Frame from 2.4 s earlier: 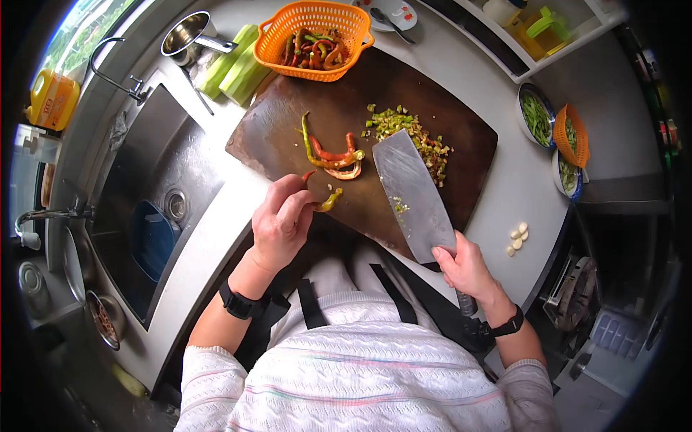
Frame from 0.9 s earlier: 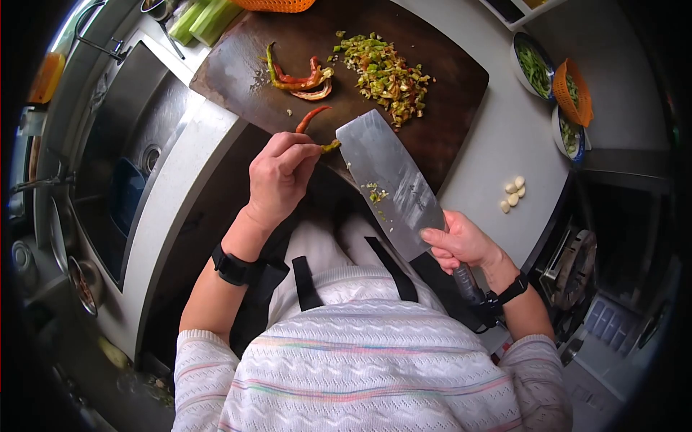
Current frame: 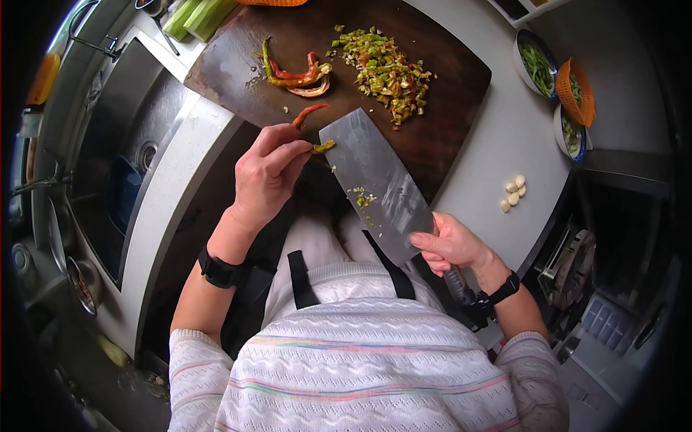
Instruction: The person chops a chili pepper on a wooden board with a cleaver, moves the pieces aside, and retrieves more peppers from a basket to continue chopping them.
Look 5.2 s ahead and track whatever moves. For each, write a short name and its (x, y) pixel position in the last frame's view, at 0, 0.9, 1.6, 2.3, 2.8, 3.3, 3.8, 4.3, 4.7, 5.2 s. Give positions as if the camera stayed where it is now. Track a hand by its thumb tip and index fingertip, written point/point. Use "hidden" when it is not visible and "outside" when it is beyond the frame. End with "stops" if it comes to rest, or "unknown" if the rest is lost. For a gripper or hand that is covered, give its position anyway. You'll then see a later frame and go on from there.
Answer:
steel cleaver: (378, 189) (370, 169) (367, 156) (364, 166) (359, 167) (359, 170) (356, 177) (340, 184) (331, 176) (403, 179)
curved red and green chili pepper: (310, 143) (304, 136) (303, 133) (303, 137) (300, 140) (298, 141) (299, 141) (297, 140) (295, 139) (312, 132)
left hand: (305, 154)/(307, 145) (292, 127)/(293, 112) (292, 125)/(288, 128) (293, 124)/(288, 132) (294, 133)/(288, 151) (283, 144)/(285, 135) (285, 144)/(286, 138) (285, 142)/(286, 137) (285, 140)/(286, 137) (305, 145)/(302, 127)
right hand: (413, 237)/(410, 239) (403, 225)/(400, 220) (396, 214)/(394, 214) (392, 220)/(391, 220) (385, 221)/(383, 223) (386, 224)/(383, 226) (377, 232)/(379, 237) (352, 240)/(354, 247) (343, 234)/(344, 240) (410, 239)/(410, 238)

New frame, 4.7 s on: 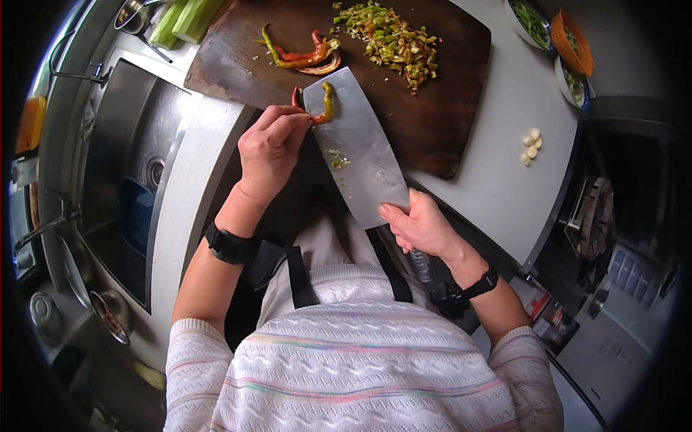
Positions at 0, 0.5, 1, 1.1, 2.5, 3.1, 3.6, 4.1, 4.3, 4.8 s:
steel cleaver: (358, 150) (430, 143) (432, 115) (429, 110) (386, 54) (373, 55) (369, 46) (351, 40) (357, 38) (359, 46)
curved red and green chili pepper: (316, 118) (333, 107) (304, 52) (304, 37) hidden hidden hidden hidden hidden hidden
left hand: (304, 121)/(306, 117) (328, 122)/(323, 103) (299, 70)/(304, 53) (300, 52)/(301, 34) (337, 60)/(331, 48) (325, 63)/(323, 49) (322, 56)/(325, 50) unknown
right hand: (379, 207)/(381, 213) (447, 201)/(446, 201) (461, 174)/(458, 172) (459, 166)/(456, 167) (431, 103)/(444, 106) (430, 104)/(441, 101) (432, 90)/(443, 88) (416, 81)/(430, 80) (417, 78)/(431, 77) (421, 84)/(436, 83)

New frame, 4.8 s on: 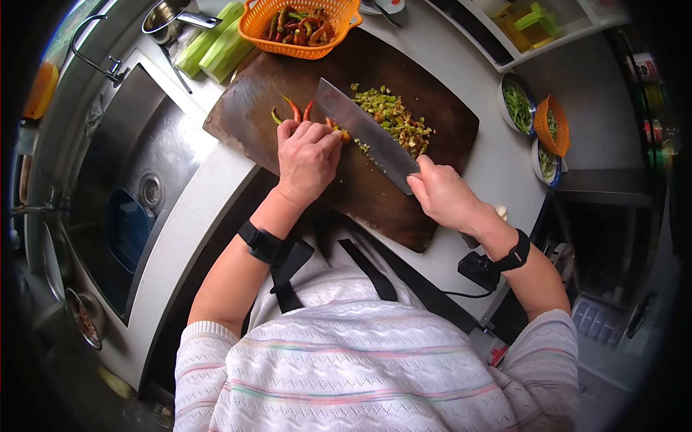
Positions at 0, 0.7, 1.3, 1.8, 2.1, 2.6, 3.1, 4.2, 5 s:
left hand: (336, 141)/(340, 137) (337, 142)/(339, 140) (337, 141)/(339, 139) (337, 141)/(338, 139) (336, 140)/(336, 139) (323, 157)/(323, 140) (322, 153)/(326, 144) stops

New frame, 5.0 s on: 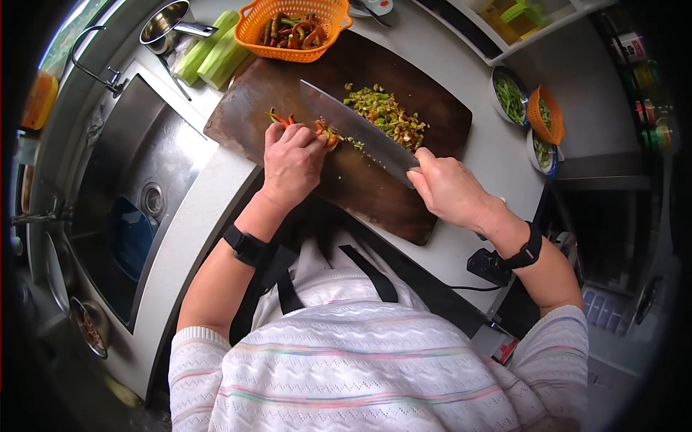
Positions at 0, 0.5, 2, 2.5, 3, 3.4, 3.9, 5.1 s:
steel cleaver: (359, 132) (355, 132) (352, 138) (347, 137) (345, 138) (343, 134) (353, 141) (339, 138)
right hand: (411, 174)/(423, 172) (403, 174)/(414, 172) (398, 180)/(409, 177) (391, 178)/(402, 176) (393, 178)/(403, 175) (391, 175)/(403, 173) (395, 180)/(405, 179) (388, 178)/(400, 177)

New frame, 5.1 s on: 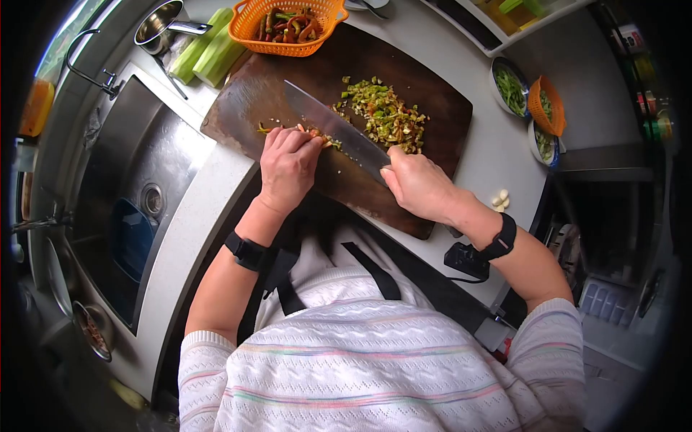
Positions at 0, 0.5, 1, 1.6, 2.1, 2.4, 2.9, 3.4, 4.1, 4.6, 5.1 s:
steel cleaver: (337, 132) (336, 129) (335, 133) (332, 134) (326, 128) (327, 123) (323, 130) (327, 133) (329, 133) (326, 133) (334, 133)
right hand: (388, 172)/(401, 171) (387, 170)/(398, 169) (383, 173)/(395, 172) (383, 176)/(394, 174) (378, 167)/(389, 164) (380, 161)/(392, 159) (374, 168)/(386, 167) (375, 172)/(387, 170) (375, 171)/(388, 168) (374, 174)/(385, 171) (380, 172)/(391, 170)

